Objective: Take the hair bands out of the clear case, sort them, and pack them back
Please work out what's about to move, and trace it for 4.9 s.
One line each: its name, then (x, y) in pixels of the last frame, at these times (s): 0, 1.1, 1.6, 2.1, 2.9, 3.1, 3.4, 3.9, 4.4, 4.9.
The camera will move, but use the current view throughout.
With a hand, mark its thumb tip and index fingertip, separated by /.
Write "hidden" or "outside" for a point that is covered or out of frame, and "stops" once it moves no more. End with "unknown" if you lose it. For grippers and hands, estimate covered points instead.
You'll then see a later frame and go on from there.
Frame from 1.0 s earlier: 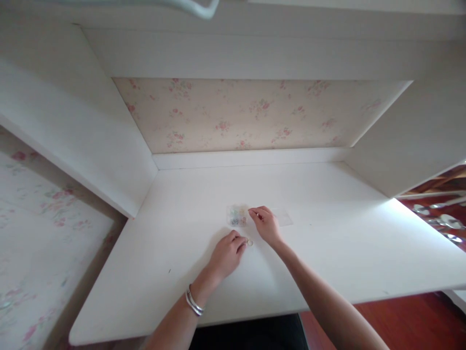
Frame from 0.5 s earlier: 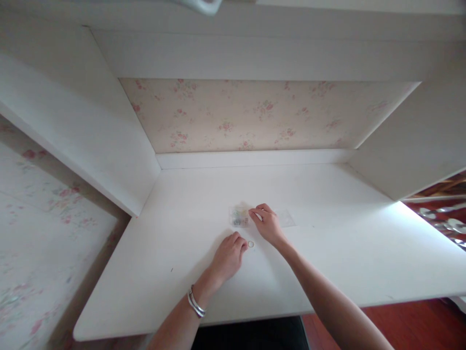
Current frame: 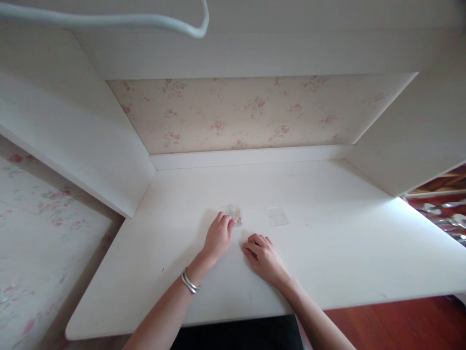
clear plastic case with hair bands: (233, 216) (233, 216) (230, 216) (234, 222) (237, 229) stops
clear plastic lid: (277, 216) (277, 216) (277, 216) (275, 220) (242, 229) (241, 231) (239, 230) stops
left hand: (234, 221)/(235, 223) (224, 226)/(229, 219) (224, 228)/(230, 224) (231, 235)/(234, 234) (239, 246)/(230, 218) (239, 246)/(231, 219) stops
right hand: (247, 249)/(243, 250) (242, 211)/(238, 211) (255, 214)/(254, 214) (271, 224)/(269, 220) (253, 225)/(251, 220) (253, 225)/(250, 222) (251, 226)/(247, 223) (250, 228)/(247, 225) (246, 227)/(245, 221) (247, 227)/(244, 223)

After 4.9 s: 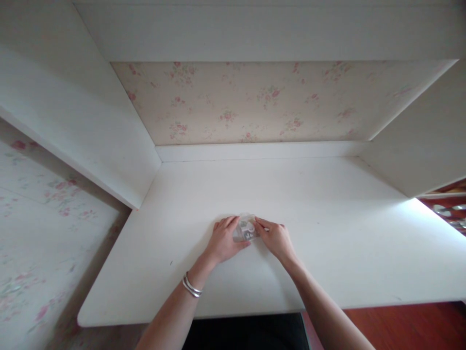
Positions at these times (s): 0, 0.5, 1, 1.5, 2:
clear plastic case with hair bands: (245, 228) (245, 230) (247, 229) (248, 230) (317, 203)
clear plastic lid: (246, 227) (247, 227) (248, 227) (248, 228) (318, 200)
left hand: (248, 243)/(242, 218) (248, 244)/(243, 218) (248, 246)/(242, 218) (250, 255)/(243, 217) (245, 239)/(245, 225)
right hand: (257, 223)/(253, 219) (261, 233)/(255, 221) (257, 228)/(251, 216) (249, 237)/(253, 214) (318, 203)/(324, 193)

